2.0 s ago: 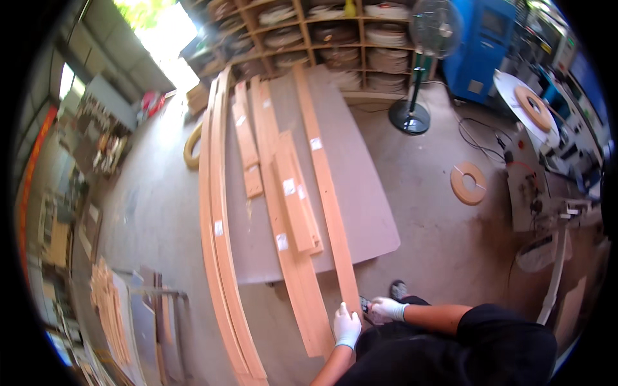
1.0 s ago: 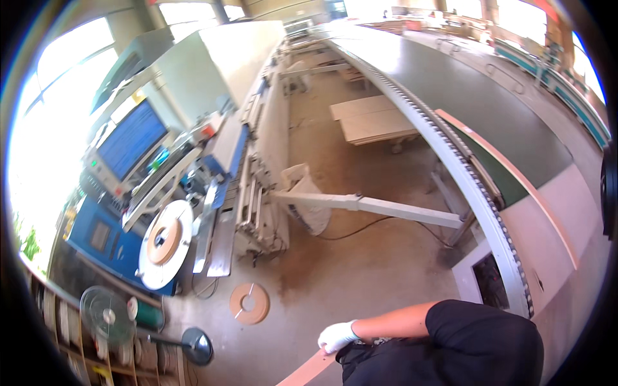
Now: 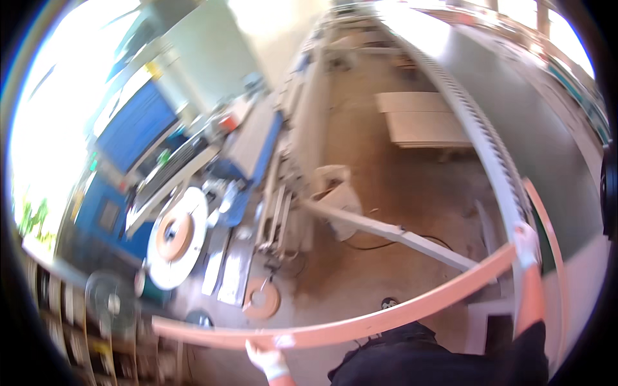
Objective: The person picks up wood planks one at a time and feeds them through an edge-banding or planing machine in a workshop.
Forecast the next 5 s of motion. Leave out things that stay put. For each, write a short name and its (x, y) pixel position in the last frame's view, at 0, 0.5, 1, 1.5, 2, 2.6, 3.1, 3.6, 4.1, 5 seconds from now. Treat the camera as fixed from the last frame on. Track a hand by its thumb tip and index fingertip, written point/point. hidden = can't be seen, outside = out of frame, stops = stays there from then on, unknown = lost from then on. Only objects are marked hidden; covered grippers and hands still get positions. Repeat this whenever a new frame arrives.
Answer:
long narrow wood plank: (352, 329) (336, 279) (281, 250) (286, 237) (292, 229) (296, 210) (306, 181) (329, 158) (300, 131) (300, 131)
left hand: (248, 339)/(258, 329) (331, 275)/(339, 271) (283, 267)/(290, 262) (274, 244)/(282, 243) (279, 237)/(289, 238) (281, 222)/(290, 223) (287, 197)/(295, 199) (292, 171)/(299, 175) (322, 277)/(324, 284) (384, 384)/(391, 378)
right hand: (519, 227)/(518, 224) (527, 208)/(528, 201) (339, 253)/(343, 250) (377, 235)/(388, 237) (374, 226)/(389, 227) (371, 208)/(387, 206) (365, 181)/(382, 182) (359, 155)/(365, 156) (293, 210)/(289, 210) (296, 363)/(297, 361)

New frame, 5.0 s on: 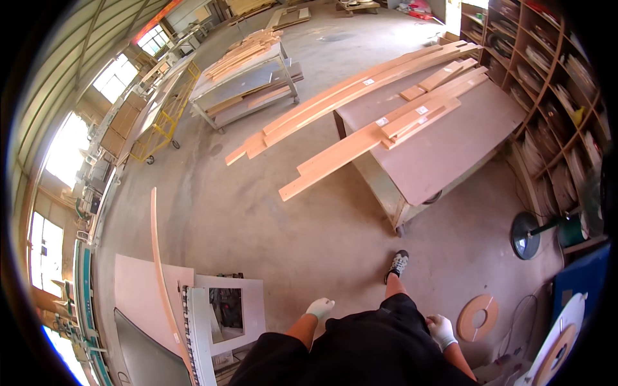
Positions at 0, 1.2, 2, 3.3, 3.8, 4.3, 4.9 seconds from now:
short wide wood plank: hidden (425, 126) (428, 157) (413, 383) outside outside outside
left hand: (333, 299)/(328, 301) (404, 160)/(395, 160) (403, 189)/(401, 180) (470, 340)/(462, 343) outside outside outside
right hand: (428, 317)/(428, 315) (414, 165)/(421, 167) (393, 191)/(412, 194) (370, 354)/(385, 368) outside outside outside

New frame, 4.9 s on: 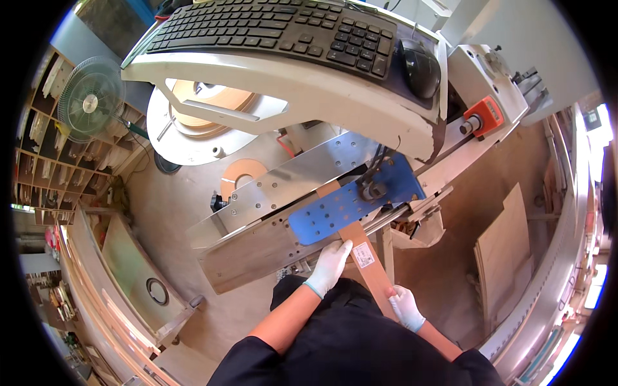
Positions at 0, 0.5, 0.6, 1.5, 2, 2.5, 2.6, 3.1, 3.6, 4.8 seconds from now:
short wide wood plank: (360, 249) (406, 240) (415, 242) (496, 226) (496, 226) (496, 226) (496, 226) (496, 226) hidden hidden
left hand: (348, 239)/(353, 243) (392, 214)/(390, 219) (398, 208)/(396, 214) (357, 315)/(353, 314) outside outside outside outside outside outside
right hand: (387, 287)/(387, 293) (423, 262)/(421, 271) (429, 256)/(426, 264) outside outside outside outside outside outside outside

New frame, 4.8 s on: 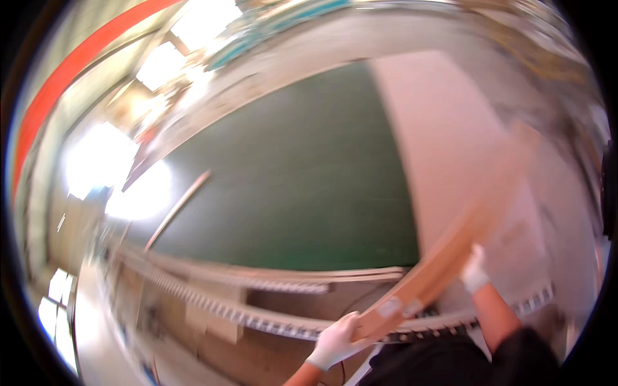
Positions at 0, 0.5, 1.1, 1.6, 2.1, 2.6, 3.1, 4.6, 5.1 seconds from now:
long wood plank with label near middle: (454, 265) (492, 244) hidden hidden hidden hidden hidden hidden hidden
long wood plank with label at end: (444, 256) (492, 237) hidden hidden hidden hidden hidden hidden hidden
left hand: (369, 336)/(359, 316) (361, 361)/(352, 342) (469, 349)/(483, 329) (522, 338)/(534, 323) (560, 320)/(566, 310) unknown
right hand: (473, 240)/(459, 236) (456, 252)/(447, 248) (558, 305)/(549, 292) unknown

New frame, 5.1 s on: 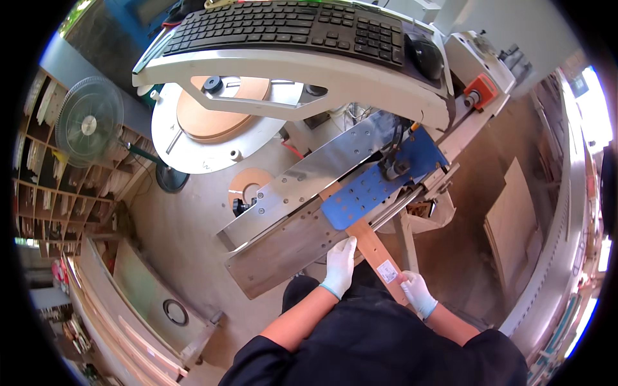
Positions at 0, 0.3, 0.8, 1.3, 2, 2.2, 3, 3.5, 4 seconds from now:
short wood plank with drilled holes: (367, 243) (386, 229) (426, 214) (518, 126) stops
short wood plank with white label: hidden hidden hidden hidden (157, 344) (155, 344) (203, 314) (291, 284) (347, 260)
left hand: (351, 236)/(356, 238) (369, 224)/(372, 226) (406, 188)/(411, 192) (361, 273)/(357, 269) (204, 362)/(204, 367) (184, 357)/(180, 364) (286, 317)/(281, 305) (275, 286)/(281, 275) (333, 253)/(342, 251)
right hand: (398, 275)/(397, 279) (413, 260)/(411, 268) (446, 225)/(440, 232) (452, 219)/(440, 219) (342, 291)/(342, 287) (347, 285)/(348, 280) (258, 344)/(246, 322) (340, 322)/(342, 312) (384, 296)/(387, 300)

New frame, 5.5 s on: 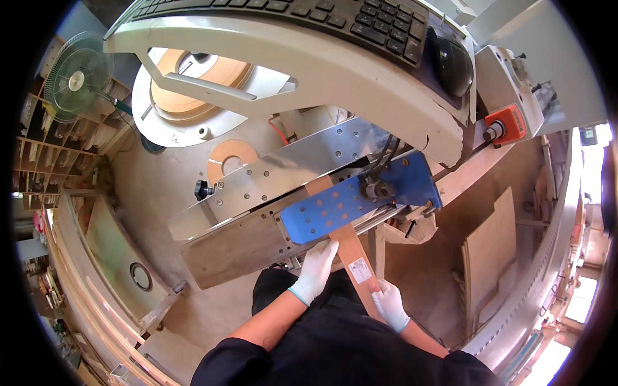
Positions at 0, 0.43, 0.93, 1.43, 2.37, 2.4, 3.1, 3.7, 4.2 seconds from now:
short wood plank with white label: (348, 246) (369, 240) (415, 243) (448, 203) hidden hidden hidden hidden hidden
left hand: (334, 239)/(342, 241) (356, 231)/(360, 232) (394, 219)/(390, 223) (417, 229)/(412, 228) outside/(263, 385) outside/(266, 385) outside outside outside
right hand: (370, 283)/(372, 287) (386, 272)/(385, 280) (421, 251)/(418, 259) (448, 215)/(455, 203) (188, 336)/(188, 338) (190, 340)/(190, 341) (185, 367)/(186, 366) outside outside

